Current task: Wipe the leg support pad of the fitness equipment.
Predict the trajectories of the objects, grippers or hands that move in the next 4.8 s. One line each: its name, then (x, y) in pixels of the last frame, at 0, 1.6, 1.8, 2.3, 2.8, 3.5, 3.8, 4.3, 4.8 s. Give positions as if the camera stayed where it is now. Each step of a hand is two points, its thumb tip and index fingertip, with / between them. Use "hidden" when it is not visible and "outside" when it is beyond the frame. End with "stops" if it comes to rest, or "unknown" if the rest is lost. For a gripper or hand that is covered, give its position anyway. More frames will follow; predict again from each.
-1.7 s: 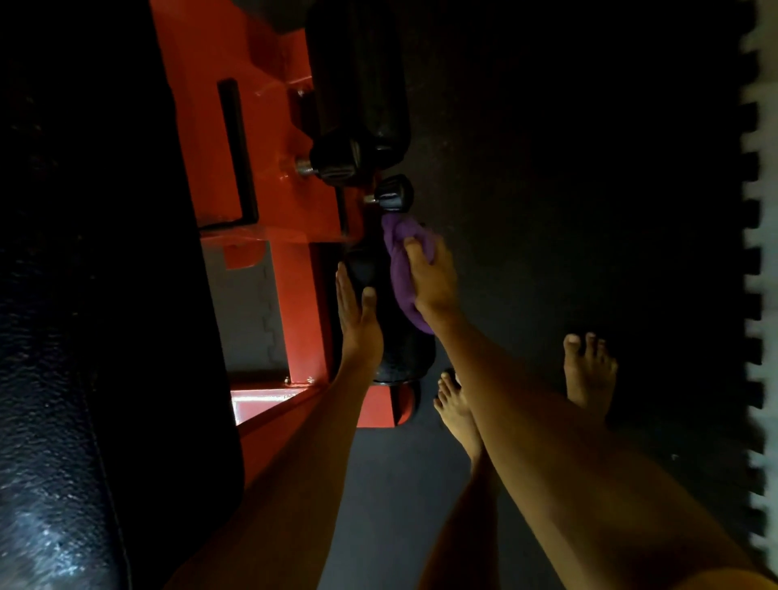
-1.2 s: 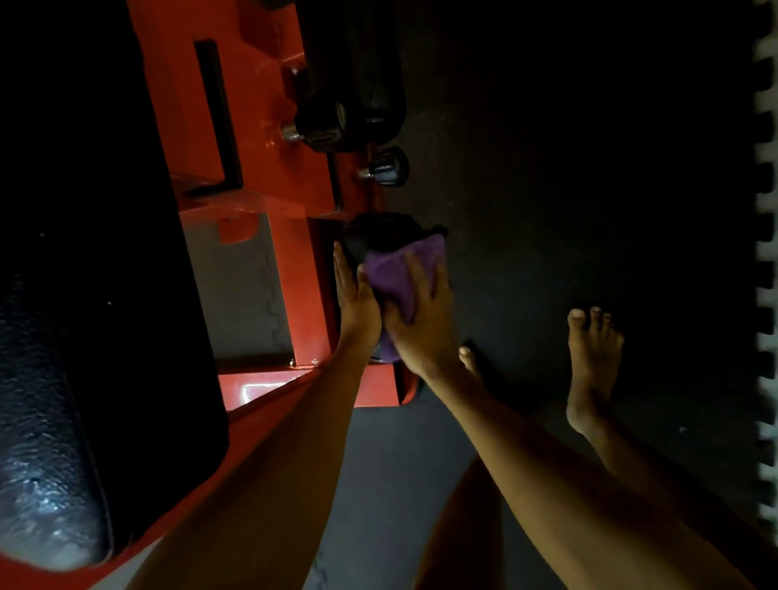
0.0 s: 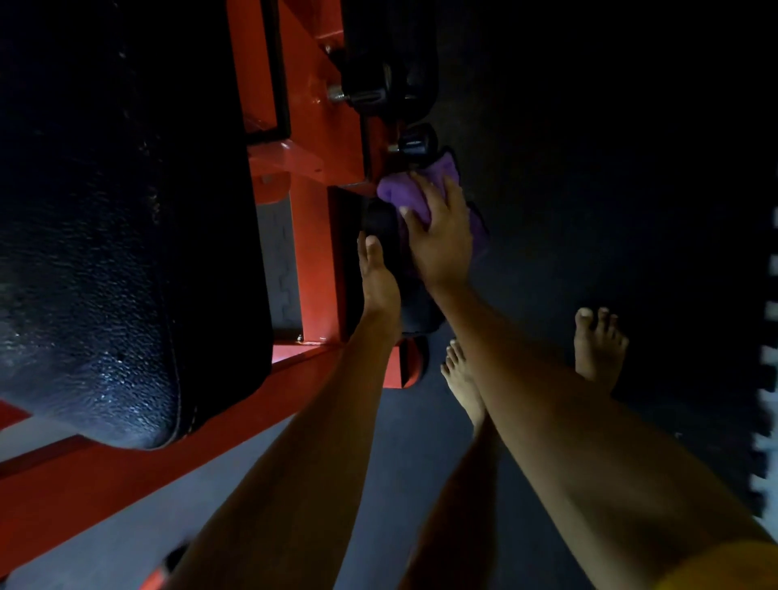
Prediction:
purple cloth: (425, 201) (430, 215) (418, 220) (413, 268) (425, 217) (428, 249) (427, 295) (420, 219) (417, 238)
left hand: (375, 235)/(372, 237) (368, 261)/(356, 253) (373, 260)/(368, 249) (350, 249)/(361, 265) (365, 258)/(361, 244) (372, 246)/(370, 246) (374, 239)/(372, 237) (374, 241)/(363, 238) (366, 232)/(375, 234)
right hand: (408, 206)/(422, 179) (406, 227)/(431, 208) (394, 249)/(406, 216) (396, 291)/(414, 249) (399, 226)/(410, 194) (408, 278)/(409, 237) (407, 310)/(413, 270) (407, 202)/(435, 193) (389, 255)/(408, 214)

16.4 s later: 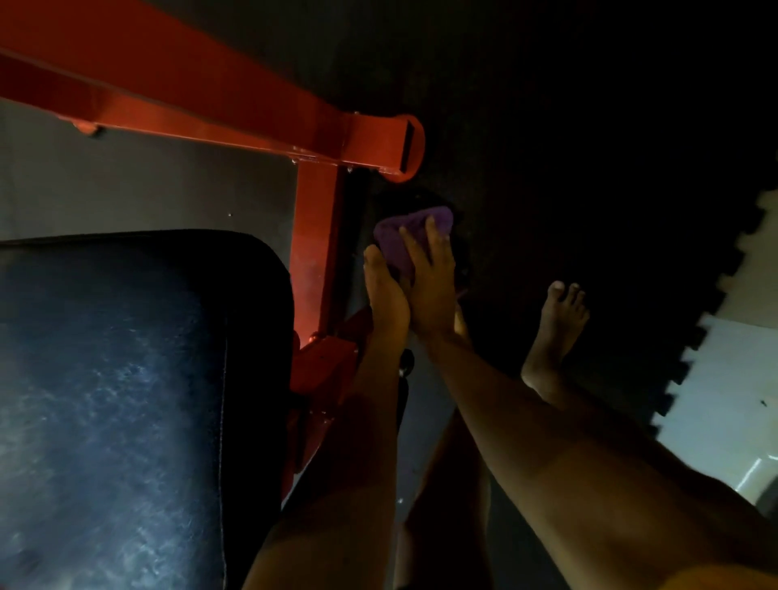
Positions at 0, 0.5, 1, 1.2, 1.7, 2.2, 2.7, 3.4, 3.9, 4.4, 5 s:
purple cloth: hidden hidden (404, 464) (301, 540) (161, 445) (269, 385) (243, 325) (195, 437) (193, 506) (198, 563) (203, 585)

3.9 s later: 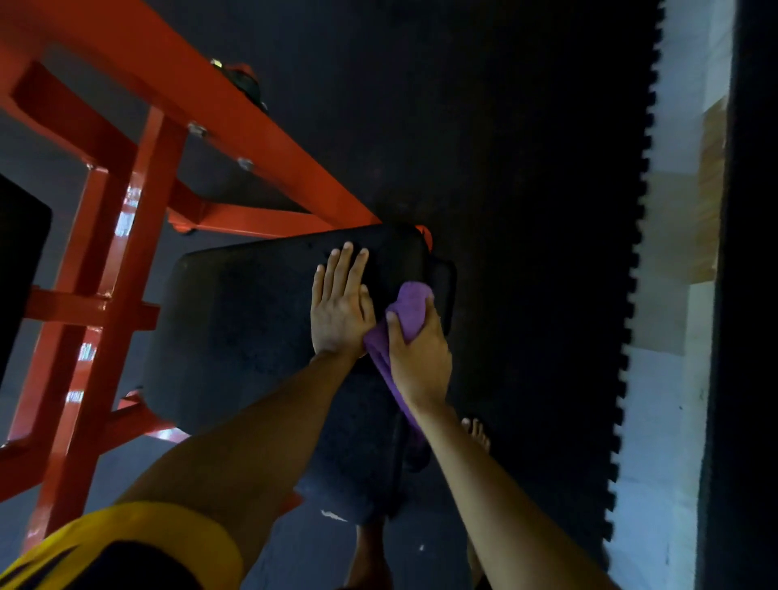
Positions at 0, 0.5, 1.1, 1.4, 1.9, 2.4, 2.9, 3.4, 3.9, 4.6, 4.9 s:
purple cloth: (400, 337) (395, 374) (387, 401) (358, 465) (357, 493) (356, 507) (362, 500) (328, 483) (342, 477) (363, 413) (352, 437)
left hand: (358, 286)/(357, 253) (362, 301)/(358, 266) (333, 377)/(331, 338) (330, 401)/(328, 359) (329, 414)/(328, 370) (298, 433)/(309, 397) (288, 428)/(292, 388) (277, 419)/(277, 380) (279, 419)/(276, 379) (285, 406)/(271, 369) (287, 404)/(271, 368)
right hand: (393, 313)/(421, 294) (385, 364)/(407, 346) (384, 386)/(401, 375) (337, 482)/(371, 436) (337, 506)/(377, 466) (330, 522)/(336, 484) (365, 527)/(331, 484) (293, 495)/(288, 441) (298, 449)/(297, 398) (324, 382)/(324, 340) (312, 426)/(311, 385)

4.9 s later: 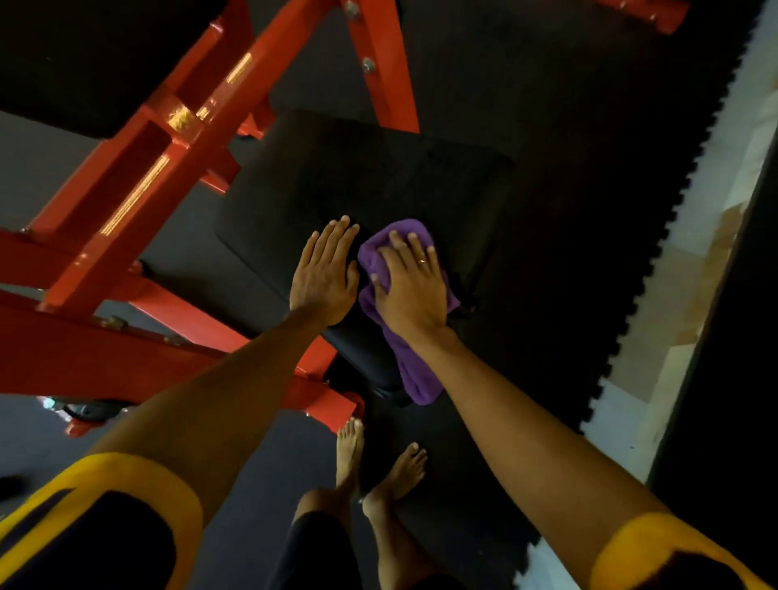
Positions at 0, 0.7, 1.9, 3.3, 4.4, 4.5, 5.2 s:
purple cloth: (405, 304) (441, 237) (469, 186) (412, 167) (403, 176) (381, 185) (400, 234)
left hand: (355, 258)/(350, 224) (376, 202)/(366, 188) (378, 177)/(352, 159) (347, 154)/(309, 158) (335, 205)/(300, 206) (334, 212)/(300, 215) (335, 297)/(301, 319)
right hand: (375, 280)/(385, 246) (405, 200)/(410, 175) (438, 141)/(446, 124) (361, 140)/(352, 114) (385, 191)/(333, 159) (359, 202)/(315, 162) (384, 268)/(338, 258)

